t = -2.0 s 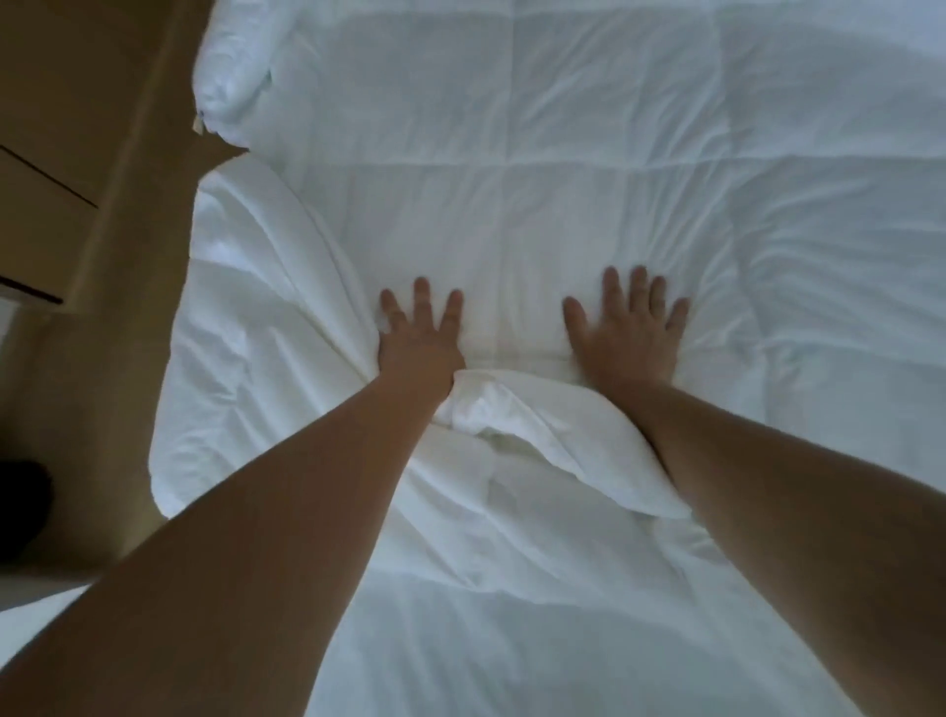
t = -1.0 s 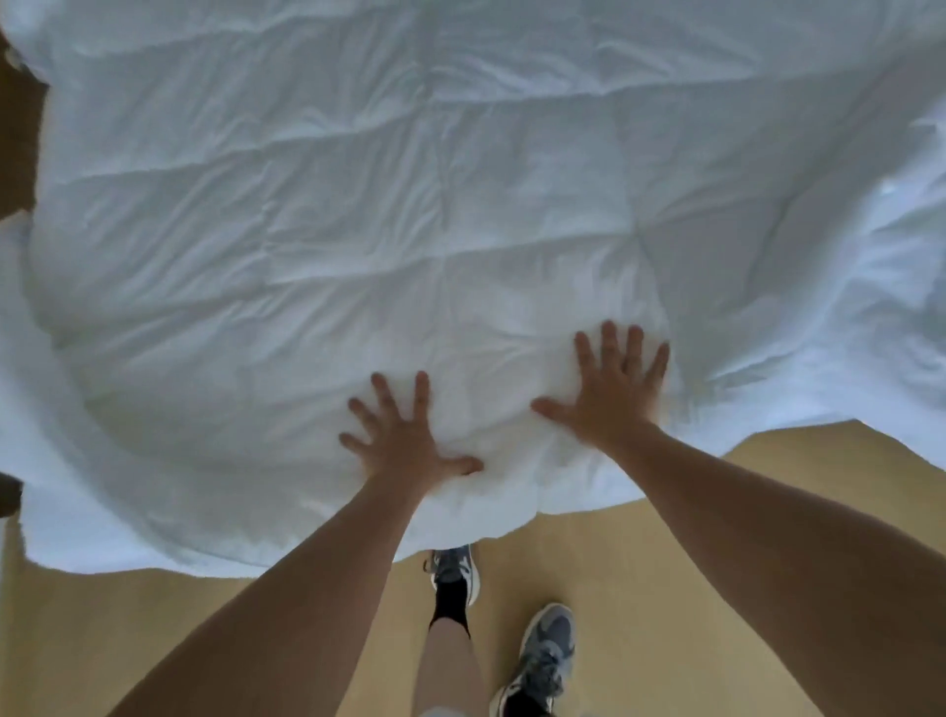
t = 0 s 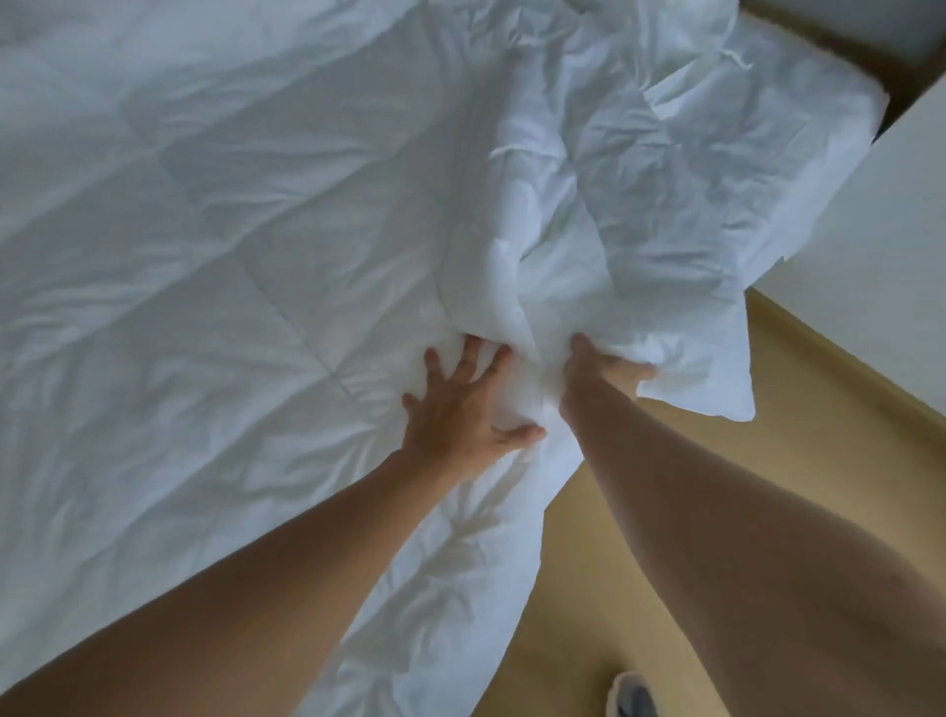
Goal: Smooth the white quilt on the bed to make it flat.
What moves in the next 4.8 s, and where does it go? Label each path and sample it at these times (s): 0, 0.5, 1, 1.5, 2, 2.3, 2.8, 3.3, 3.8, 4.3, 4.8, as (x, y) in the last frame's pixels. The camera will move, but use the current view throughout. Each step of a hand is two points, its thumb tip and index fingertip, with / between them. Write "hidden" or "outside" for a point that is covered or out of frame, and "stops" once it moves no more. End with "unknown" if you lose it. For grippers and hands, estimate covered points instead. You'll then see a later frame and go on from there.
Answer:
white quilted duvet: (281, 266) (465, 225) (380, 282) outside outside outside outside outside outside outside outside
left hand: (544, 435)/(507, 343) (630, 399)/(598, 322) (491, 419)/(434, 366) outside outside outside outside outside outside outside outside
right hand: (582, 331)/(642, 362) (744, 299)/(779, 271) (503, 395)/(519, 337) outside outside outside outside outside outside outside outside

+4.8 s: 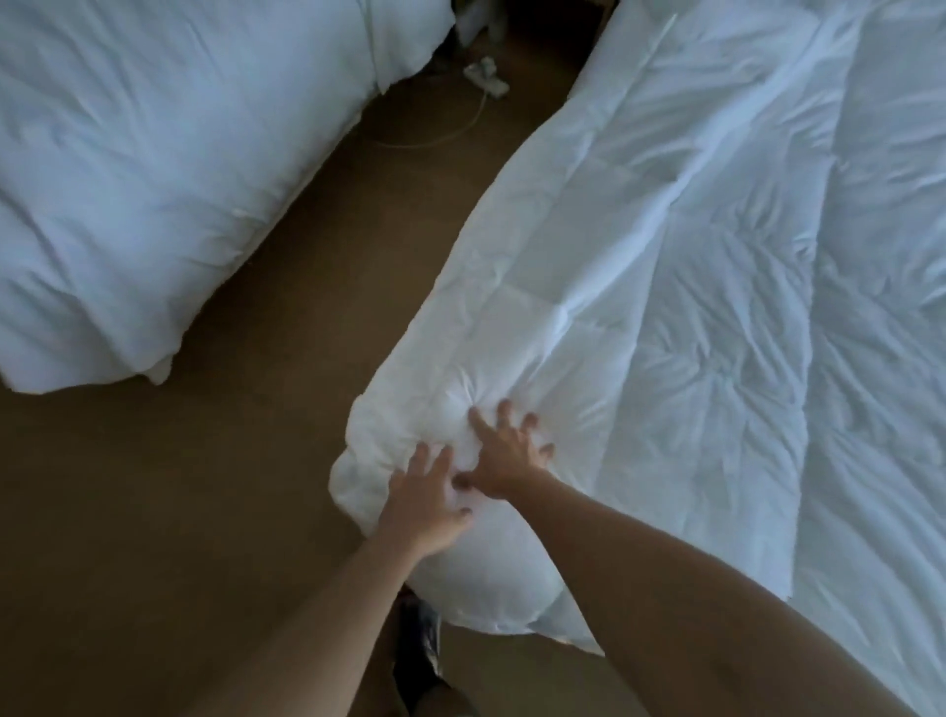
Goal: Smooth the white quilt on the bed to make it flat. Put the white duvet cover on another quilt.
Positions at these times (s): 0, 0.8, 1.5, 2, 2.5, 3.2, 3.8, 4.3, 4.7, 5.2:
white quilted duvet: (709, 340) (773, 430) (773, 430) (773, 430) (773, 430) outside outside outside (803, 320) (803, 320)
white duvet cover: (827, 17) (827, 17) (827, 17) (827, 17) (827, 17) (827, 17) outside outside outside outside
left hand: (473, 503)/(453, 447) (192, 50)/(196, 27) outside outside outside outside outside outside outside outside
right hand: (453, 481)/(475, 408) (507, 164)/(505, 138) outside outside outside outside outside outside/(812, 5) outside/(790, 5) outside

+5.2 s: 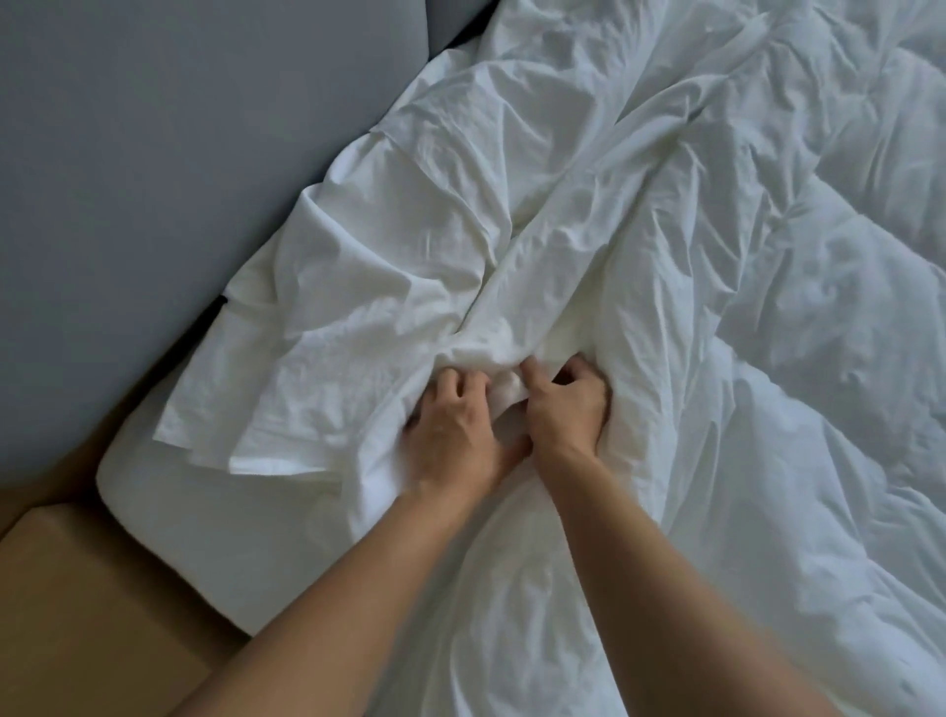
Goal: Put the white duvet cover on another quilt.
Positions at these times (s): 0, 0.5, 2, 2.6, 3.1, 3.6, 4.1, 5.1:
white duvet cover: (436, 266) (430, 260) (632, 340) (335, 167) (383, 176) (323, 138) (446, 185) (428, 120)
left hand: (535, 424)/(483, 397) (357, 293)/(365, 294) unknown
right hand: (523, 356)/(540, 383) (428, 280)/(422, 273) unknown

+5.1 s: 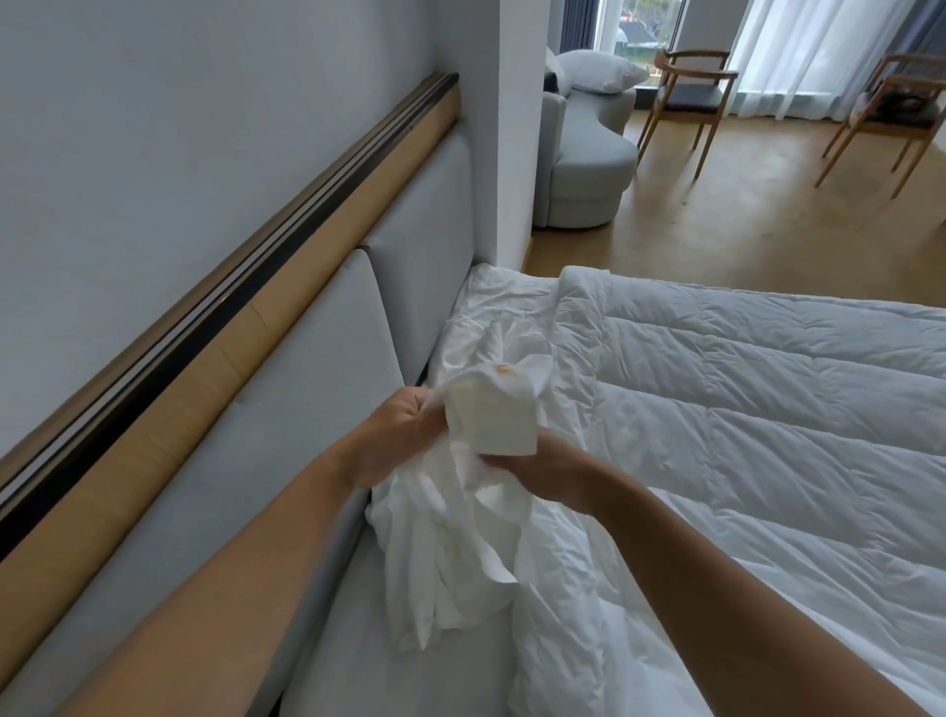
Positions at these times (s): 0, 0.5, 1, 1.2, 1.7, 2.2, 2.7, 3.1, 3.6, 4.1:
white duvet cover: (466, 466) (450, 471) (451, 462) (444, 466) (422, 450) (441, 470) (458, 471) (487, 459) (491, 446) (475, 472)
left hand: (472, 401)/(464, 432) (459, 388)/(463, 415) (456, 451)/(474, 441) (442, 406)/(461, 415) (422, 434)/(433, 410) (473, 363)/(475, 372) (483, 596)/(499, 576) (406, 581)/(390, 576) (475, 512)/(440, 474) (427, 532)/(422, 519)
right hand: (472, 452)/(465, 443) (444, 502)/(445, 460) (465, 409)/(445, 414) (451, 401)/(435, 412) (433, 381)/(428, 394) (430, 441)/(427, 415) (500, 396)/(493, 400) (528, 386)/(522, 388) (539, 417)/(527, 409) (495, 469)/(525, 450)

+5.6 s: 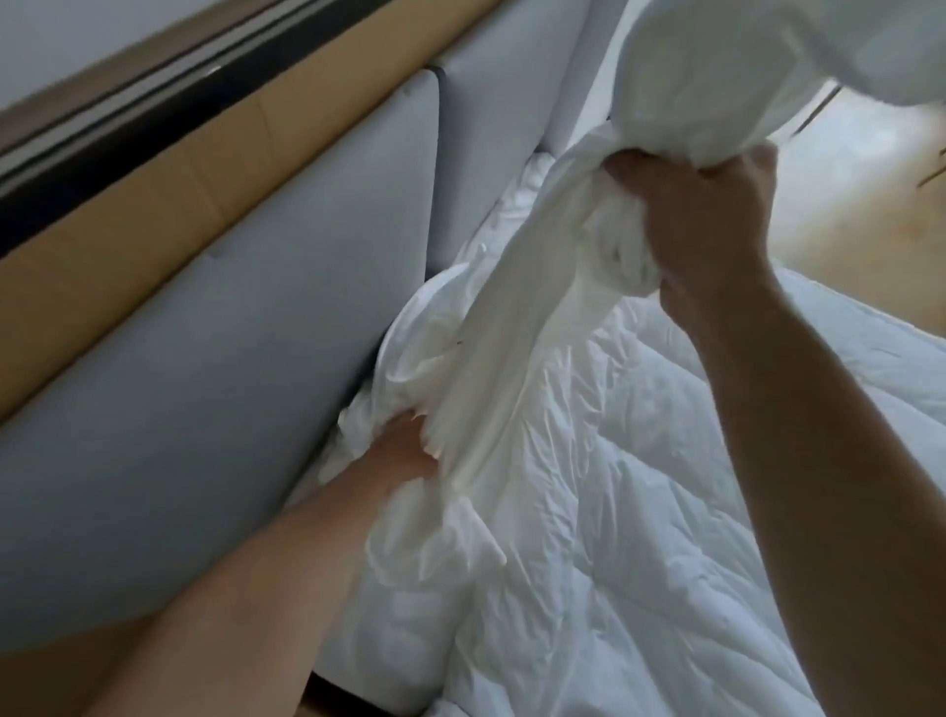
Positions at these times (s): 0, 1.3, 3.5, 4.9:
white duvet cover: (510, 325) (541, 361) (524, 555) outside
left hand: (436, 474)/(421, 413) (436, 424)/(425, 389) (532, 401)/(579, 433) (692, 668)/(661, 610)
right hand: (613, 165)/(640, 155) (646, 104)/(670, 97) (607, 418)/(602, 399) (730, 508)/(731, 550)

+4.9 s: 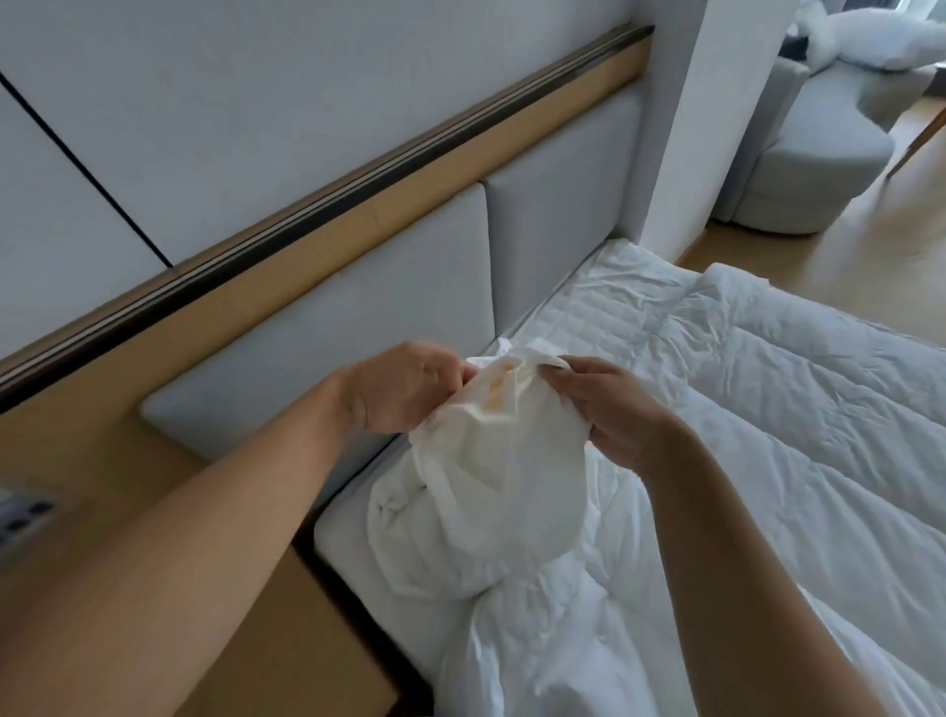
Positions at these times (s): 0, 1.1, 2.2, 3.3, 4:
white duvet cover: (480, 473) (467, 450) (449, 438) (453, 430) (463, 436)
left hand: (465, 405)/(484, 412) (493, 410)/(516, 409) (506, 357)/(515, 376) (495, 340)/(518, 362) (479, 412)/(524, 390)
right hand: (540, 371)/(524, 382) (553, 364)/(532, 376) (495, 419)/(497, 403) (521, 361)/(517, 373) (554, 349)/(545, 352)

